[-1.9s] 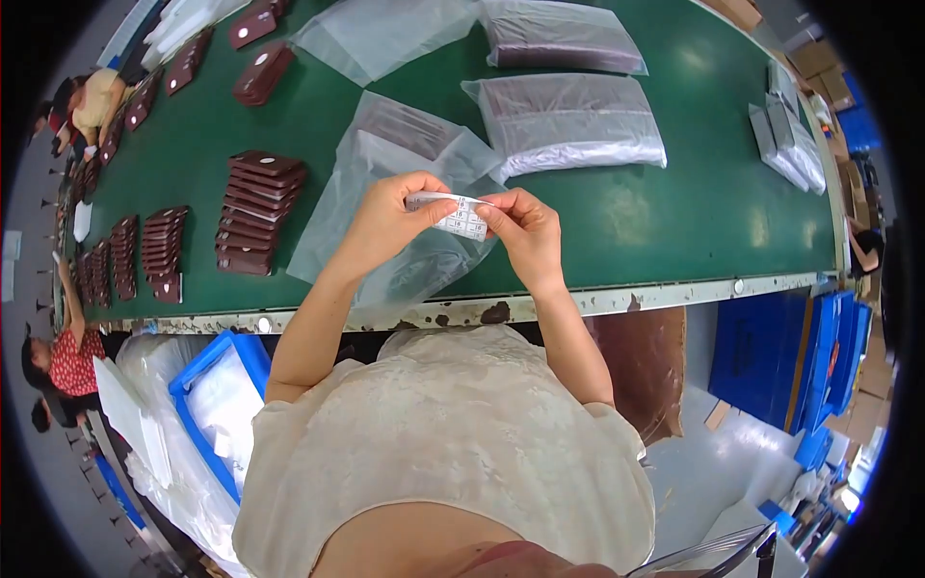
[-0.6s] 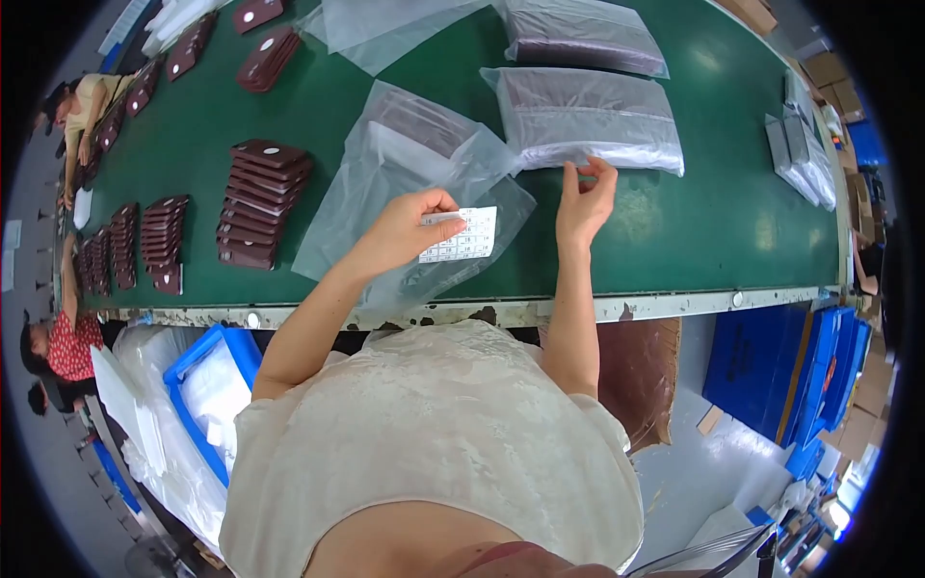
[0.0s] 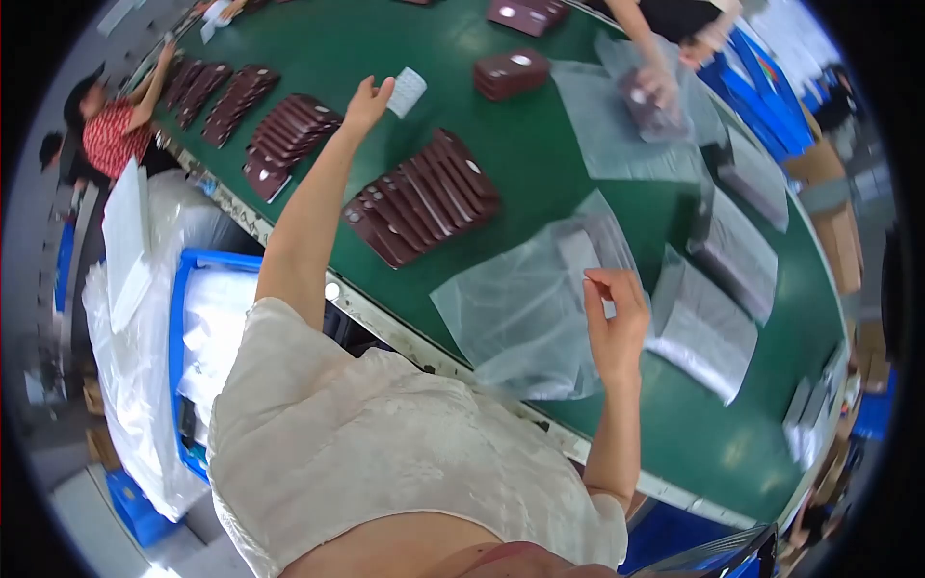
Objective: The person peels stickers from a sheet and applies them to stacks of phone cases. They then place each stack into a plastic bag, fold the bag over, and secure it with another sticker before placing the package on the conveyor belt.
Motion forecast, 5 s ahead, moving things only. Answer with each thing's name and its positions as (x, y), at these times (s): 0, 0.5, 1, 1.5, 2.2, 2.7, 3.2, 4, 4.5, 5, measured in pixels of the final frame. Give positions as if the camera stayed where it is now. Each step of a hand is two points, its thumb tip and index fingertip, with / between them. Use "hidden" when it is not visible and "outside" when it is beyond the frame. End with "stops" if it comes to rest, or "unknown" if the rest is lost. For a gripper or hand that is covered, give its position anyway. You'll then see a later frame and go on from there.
white sticker sheet: (406, 91) (387, 98) (387, 98) (410, 105) (425, 117) stops
stack of maroon phone cases: (422, 199) (410, 204) (463, 166) (465, 167) (474, 164) (470, 162) (469, 165) (440, 189) (446, 203) (454, 214)
small white sticker: hidden hidden hidden hidden (488, 173) (505, 205) (547, 210) (497, 237) (498, 250) (498, 257)
left hand: (392, 87)/(379, 87) (352, 242)/(359, 233) (394, 135)/(394, 141) (396, 98)/(386, 102) (482, 169)/(476, 173) (492, 196)/(478, 183) (461, 198)/(443, 164) (420, 205)/(385, 166) (423, 223)/(400, 191) (418, 251)/(415, 209)
right hand: (590, 280)/(593, 271) (445, 187)/(472, 155) (443, 207)/(479, 139) (448, 207)/(479, 140) (453, 210)/(488, 145) (457, 216)/(494, 151) (479, 188)/(521, 150) (440, 225)/(478, 174) (449, 227)/(488, 188) (454, 228)/(495, 197)

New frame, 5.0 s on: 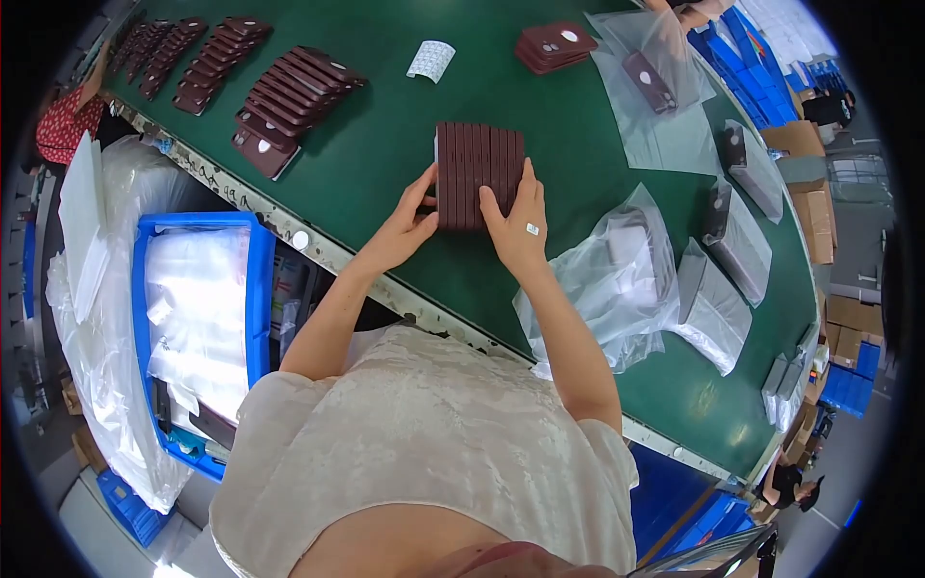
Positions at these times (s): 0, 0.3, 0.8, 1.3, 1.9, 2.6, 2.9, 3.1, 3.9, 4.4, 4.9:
stack of maroon phone cases: (478, 175) (478, 177) (489, 160) (478, 200) (474, 202) (545, 198) (663, 363) (635, 381) (542, 203) (517, 176) (517, 175)
translucent plastic bag with phone cases: (603, 285) (603, 285) (603, 285) (603, 285) (603, 285) (603, 285) (603, 285) (631, 306) (539, 200) (519, 181) (542, 186)
small white sticker: (532, 228) (539, 223) (550, 242) (552, 240) (531, 227) (564, 231) (679, 414) (661, 425) (520, 208) (544, 268) (599, 266)
left hand: (437, 216)/(434, 166) (439, 200)/(433, 157) (470, 178)/(432, 126) (482, 184)/(428, 148) (486, 186)/(435, 162) (491, 187)/(494, 186) (611, 357)/(607, 334) (604, 342)/(598, 328) (475, 204)/(478, 232) (488, 234)/(477, 227) (495, 231)/(485, 191)
right hand: (483, 192)/(530, 161) (494, 187)/(532, 158) (497, 198)/(545, 158) (494, 197)/(541, 159) (489, 192)/(528, 168) (518, 232)/(575, 169) (650, 371)/(707, 350) (632, 395)/(680, 358) (500, 188)/(540, 150) (499, 231)/(582, 204) (568, 230)/(611, 212)

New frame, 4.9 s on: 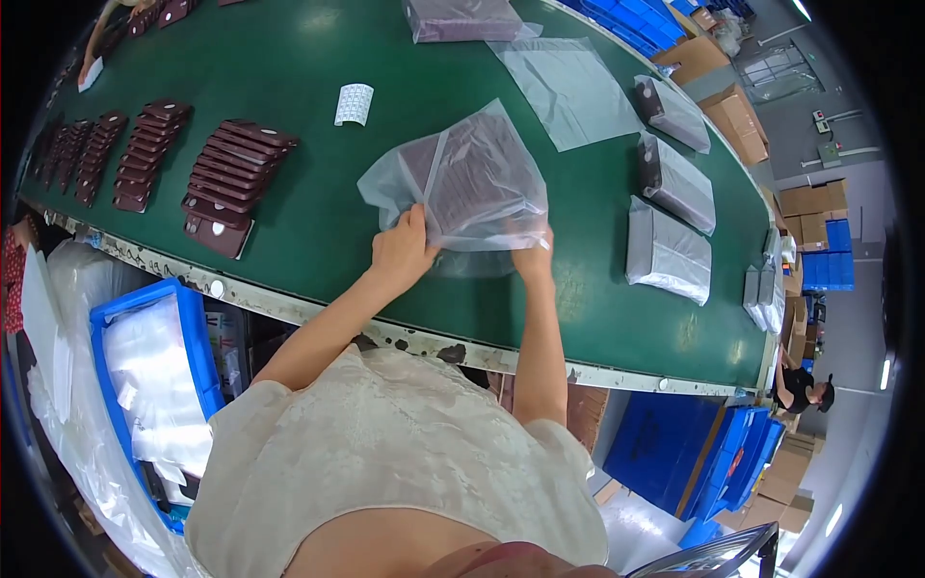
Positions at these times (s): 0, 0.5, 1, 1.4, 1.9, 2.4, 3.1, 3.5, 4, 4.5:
stack of maroon phone cases: (439, 181) (413, 163) (411, 138) (385, 162) (391, 156) stops
stack of maroon phone cases: (234, 184) (234, 184) (234, 184) (234, 184) (234, 184) (234, 184) (236, 121) (247, 149) (272, 177) (276, 180)
translucent plastic bag with phone cases: (465, 185) (437, 166) (438, 157) (415, 177) (440, 197) (477, 199) stops
small white sticker: (543, 243) (508, 232) (500, 239) (493, 245) (480, 257) (367, 151) (309, 140) (312, 170) (327, 187) (335, 187)
left hand: (433, 241)/(413, 206) (384, 210)/(383, 182) (344, 126)/(358, 144) (292, 155)/(315, 167) (369, 224)/(376, 193) (207, 259)/(202, 245) (220, 154)/(197, 142) (231, 175)/(217, 166) (249, 190)/(239, 185) (246, 181)/(234, 170)
right hand: (503, 219)/(540, 189) (491, 209)/(491, 207) (551, 130)/(544, 136) (541, 147)/(533, 159) (445, 217)/(444, 175) (323, 192)/(305, 144) (254, 136)/(269, 108) (260, 165)/(277, 136) (277, 179)/(300, 166) (279, 181)/(306, 162)

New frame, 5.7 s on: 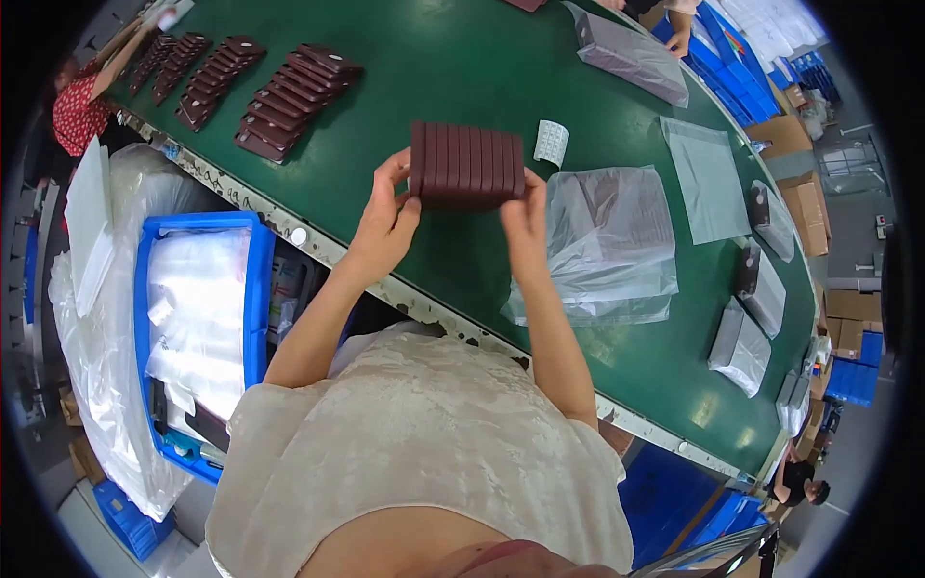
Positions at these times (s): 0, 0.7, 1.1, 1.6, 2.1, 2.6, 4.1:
stack of maroon phone cases: (467, 165) (465, 227) (487, 230) (609, 361) (596, 306) (591, 299) (503, 190)
translucent plastic bag with phone cases: (603, 246) (603, 246) (603, 246) (603, 243) (601, 233) (600, 236) (541, 186)
small white sticker: hidden (487, 279) (508, 285) (650, 409) (623, 347) (608, 343) (510, 274)
left hand: (421, 199)/(414, 164) (423, 213)/(422, 203) (435, 207)/(437, 200) (577, 295)/(576, 285) (576, 278)/(575, 274) (545, 279)/(546, 273) (469, 262)/(470, 259)
right hand: (501, 191)/(508, 170) (434, 265)/(502, 211) (470, 278)/(528, 217) (610, 394)/(652, 332) (582, 333)/(629, 281) (572, 322)/(619, 278) (478, 231)/(563, 232)

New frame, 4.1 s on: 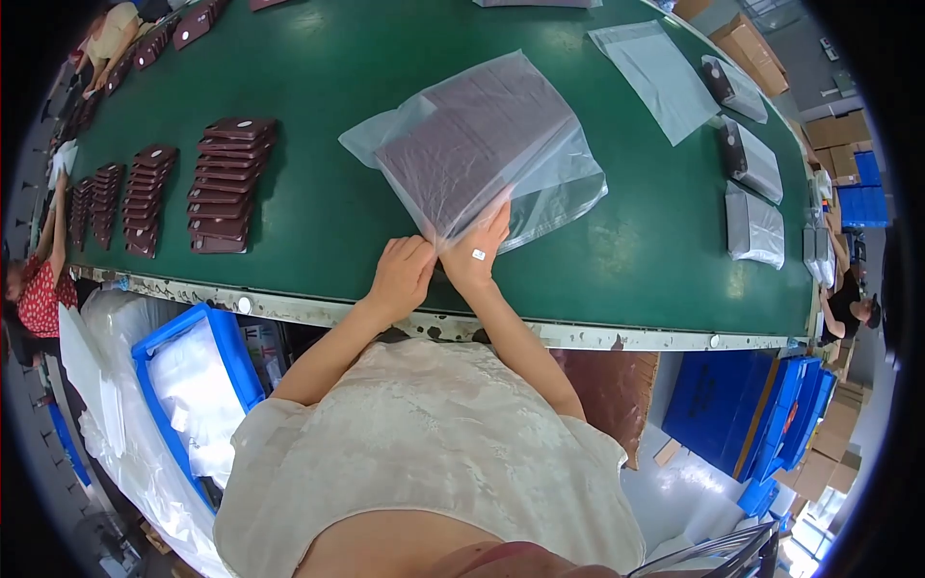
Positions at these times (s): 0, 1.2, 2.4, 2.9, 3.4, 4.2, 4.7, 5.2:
stack of maroon phone cases: (478, 133) (478, 133) (397, 81) (417, 99) (410, 108) stops
stack of maroon phone cases: (434, 173) (377, 169) (314, 95) (317, 107) (339, 118) stops
translucent plastic bag with phone cases: (480, 149) (435, 147) (378, 90) (369, 104) (387, 151) (395, 151) (393, 149) (390, 111)
small white sticker: (478, 254) (455, 248) (582, 75) (628, 110) (531, 253) (536, 262) (538, 267) (500, 231)
left hand: (432, 260)/(431, 257) (346, 111)/(326, 91) (235, 85)/(244, 70) (227, 110)/(250, 90) (295, 225)/(312, 209) (359, 191)/(390, 173) (297, 212)/(317, 208) (288, 173)/(275, 181)
right hand: (428, 225)/(513, 188) (400, 229)/(430, 174) (535, 40)/(520, 20) (543, 69)/(526, 65) (494, 216)/(490, 208) (603, 398)/(609, 384) (511, 234)/(496, 202) (519, 136)/(516, 146)

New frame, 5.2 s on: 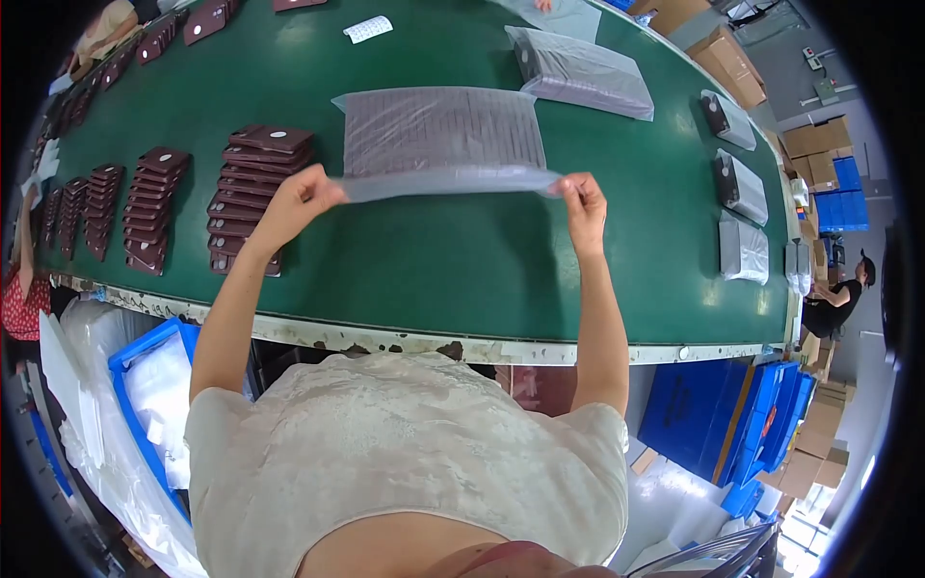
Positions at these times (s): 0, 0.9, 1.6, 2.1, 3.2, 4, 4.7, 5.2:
stack of maroon phone cases: (257, 195) (257, 195) (257, 195) (257, 195) (257, 195) (257, 195) (257, 195) (257, 147)
translucent plastic bag with phone cases: (444, 142) (435, 135) (434, 135) (433, 135) (399, 130) (466, 150) (435, 137) (435, 137)
empty clear plastic bag: hidden hidden hidden hidden hidden (131, 350) (319, 254) (319, 254)
small white sticker: (551, 267) (489, 204) (435, 217) (416, 218) hidden hidden hidden hidden
left hand: (339, 196)/(322, 203) (421, 200)/(417, 189) (429, 217)/(421, 222) (411, 224)/(402, 226) (205, 247)/(196, 247) (96, 357)/(97, 339) (213, 290)/(220, 283) (242, 173)/(231, 164)
right hand: (564, 178)/(559, 187) (471, 167)/(471, 162) (426, 198)/(425, 188) (425, 204)/(423, 196) (370, 170)/(377, 154) (395, 146)/(394, 137) (272, 133)/(275, 121) (256, 147)/(280, 138)

